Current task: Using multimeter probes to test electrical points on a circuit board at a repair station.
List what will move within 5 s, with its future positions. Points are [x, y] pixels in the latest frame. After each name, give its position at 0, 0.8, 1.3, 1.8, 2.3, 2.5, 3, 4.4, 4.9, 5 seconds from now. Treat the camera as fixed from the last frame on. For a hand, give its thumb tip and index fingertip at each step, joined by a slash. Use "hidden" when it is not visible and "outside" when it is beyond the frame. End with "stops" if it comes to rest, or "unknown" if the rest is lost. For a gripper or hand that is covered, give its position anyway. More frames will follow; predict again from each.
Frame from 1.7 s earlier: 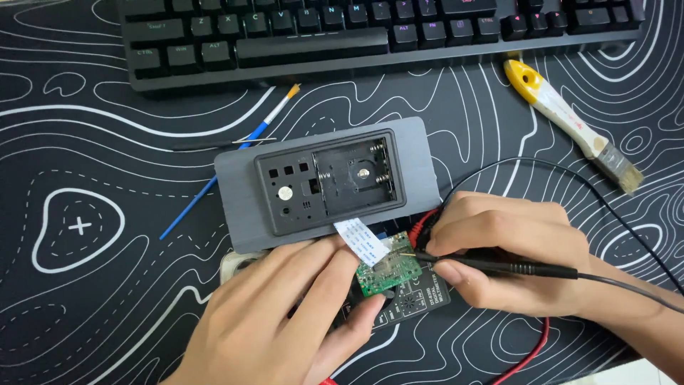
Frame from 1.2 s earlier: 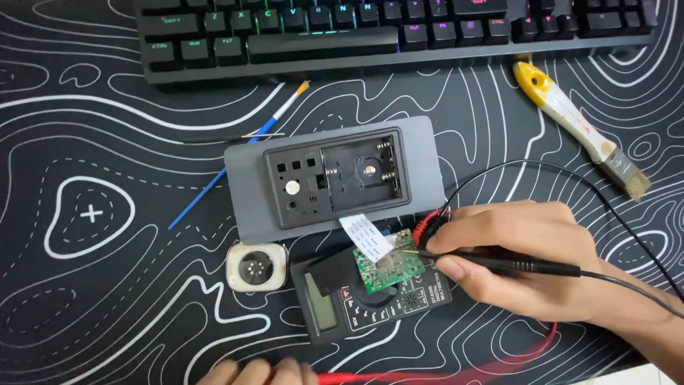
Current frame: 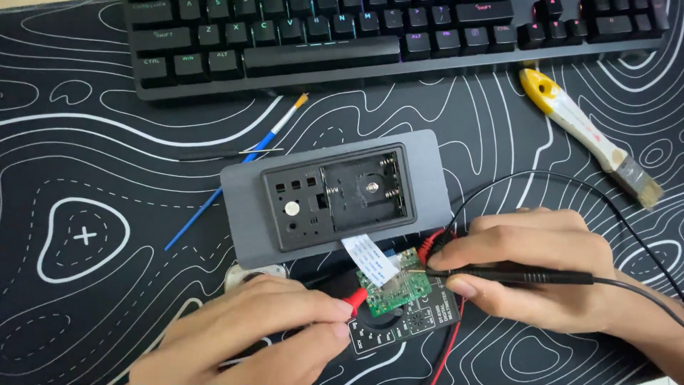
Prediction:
red multimeter probe: [305, 326] [323, 332] [306, 354] [326, 345] [312, 362] [307, 369] outside [332, 342] [330, 336] [327, 336]
grey device housing with battery compartment: [337, 198] [337, 195] [349, 164] stops
left hand: [347, 338]/[358, 328] [379, 326]/[356, 315] [375, 316]/[363, 287] [388, 293]/[382, 274] [387, 306]/[374, 284] [381, 354]/[376, 331] [349, 352]/[333, 313] [377, 297]/[383, 280] stops

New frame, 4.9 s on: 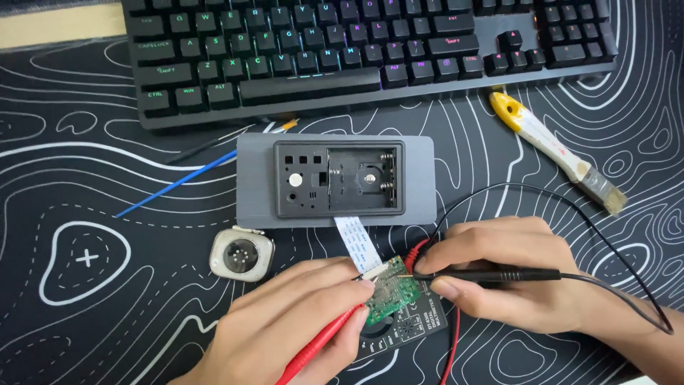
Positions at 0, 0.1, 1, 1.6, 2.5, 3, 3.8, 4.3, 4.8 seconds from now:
red multimeter probe: [323, 339] [320, 339] [330, 325] [321, 338] [320, 341] [313, 341] [315, 340] [322, 336] [318, 341]

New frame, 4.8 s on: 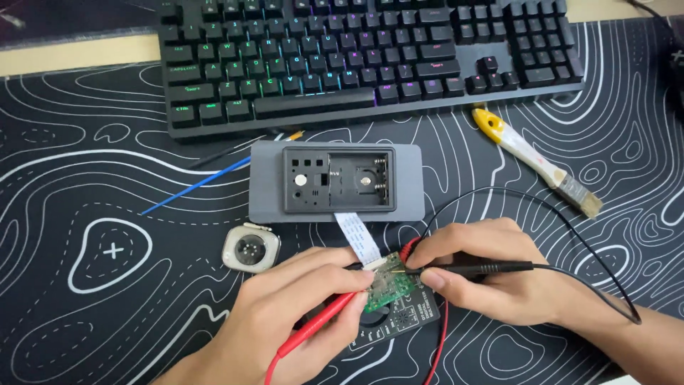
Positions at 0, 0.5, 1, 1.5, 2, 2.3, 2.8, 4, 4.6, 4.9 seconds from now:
black multimeter probe: [470, 268] [471, 271] [469, 275] [460, 273] [458, 274] [459, 271] [459, 273] [456, 269] stops
red multimeter probe: [320, 319] [322, 307] [317, 303] stops
right hand: [427, 274]/[413, 265] [426, 278]/[411, 269] [423, 287]/[407, 269] [411, 287]/[396, 267] [410, 285]/[396, 268] [411, 282]/[395, 265] [409, 284]/[394, 268] [406, 283]/[393, 266] [408, 279]/[396, 263] [409, 273]/[397, 262]

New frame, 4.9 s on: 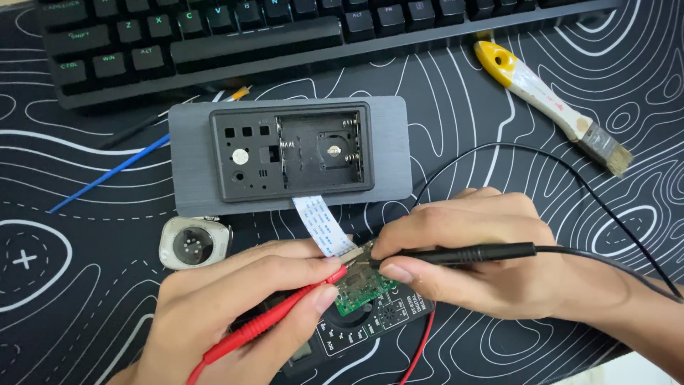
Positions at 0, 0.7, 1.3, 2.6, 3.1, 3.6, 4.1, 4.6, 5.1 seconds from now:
black multimeter probe: [456, 256] [478, 241] [482, 244] [467, 243] [468, 248] [479, 249] [485, 256] stops
red multimeter probe: [274, 314] [275, 319] [265, 333] [288, 314] [282, 319] [275, 340] [277, 337] [279, 332] [276, 329]
left hand: [333, 292]/[345, 270] [331, 294]/[344, 274] [323, 300]/[347, 292] [333, 283]/[348, 277] [329, 288]/[346, 282] [327, 300]/[342, 287] [329, 300]/[345, 289] [328, 299]/[345, 284] [331, 300]/[341, 280]
right hand: [391, 269]/[377, 252] [408, 257]/[395, 242] [413, 253]/[403, 243] [403, 254]/[389, 247] [405, 264]/[389, 249] [410, 255]/[394, 249] [415, 263]/[405, 263] stops

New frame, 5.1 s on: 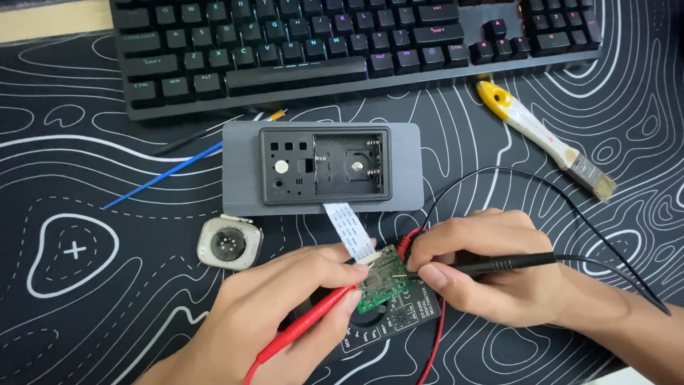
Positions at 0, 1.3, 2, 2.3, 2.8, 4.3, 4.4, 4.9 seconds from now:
black multimeter probe: [486, 265] [484, 266] [482, 267] [481, 266] [483, 265] [477, 244] stops
right hand: [425, 267]/[415, 267] [422, 268]/[412, 268] [422, 270]/[412, 271] [422, 270]/[413, 271] [422, 268]/[411, 267] [420, 255]/[406, 247] [419, 258]/[406, 246] [421, 252]/[406, 247]

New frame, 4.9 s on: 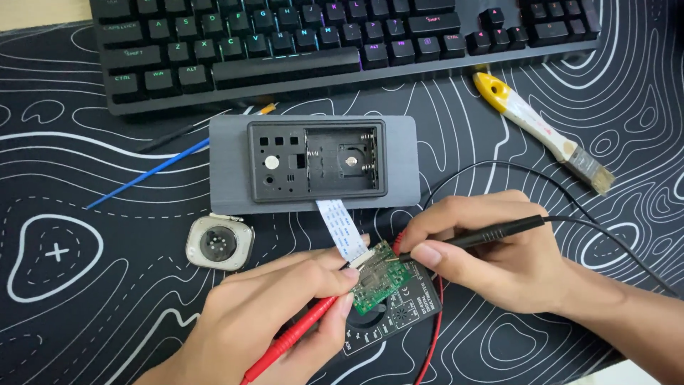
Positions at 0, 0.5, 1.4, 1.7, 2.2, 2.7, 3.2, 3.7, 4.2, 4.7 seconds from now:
black multimeter probe: [476, 237] [476, 235] [475, 236] [471, 240] [475, 241] [474, 248] [477, 246] [469, 241] [460, 234] [460, 234]
red multimeter probe: [295, 333] [296, 333] [298, 334] [299, 334] [301, 330] [303, 330] [303, 330] [302, 331] [307, 315] [303, 316]
right hand: [417, 248]/[402, 243] [417, 246]/[401, 244] [418, 245]/[402, 245] [414, 251]/[402, 248] [415, 255]/[401, 247] [415, 265]/[400, 250] [421, 270]/[414, 250] [421, 261]/[407, 249] [409, 257]/[405, 245] [412, 251]/[409, 245]

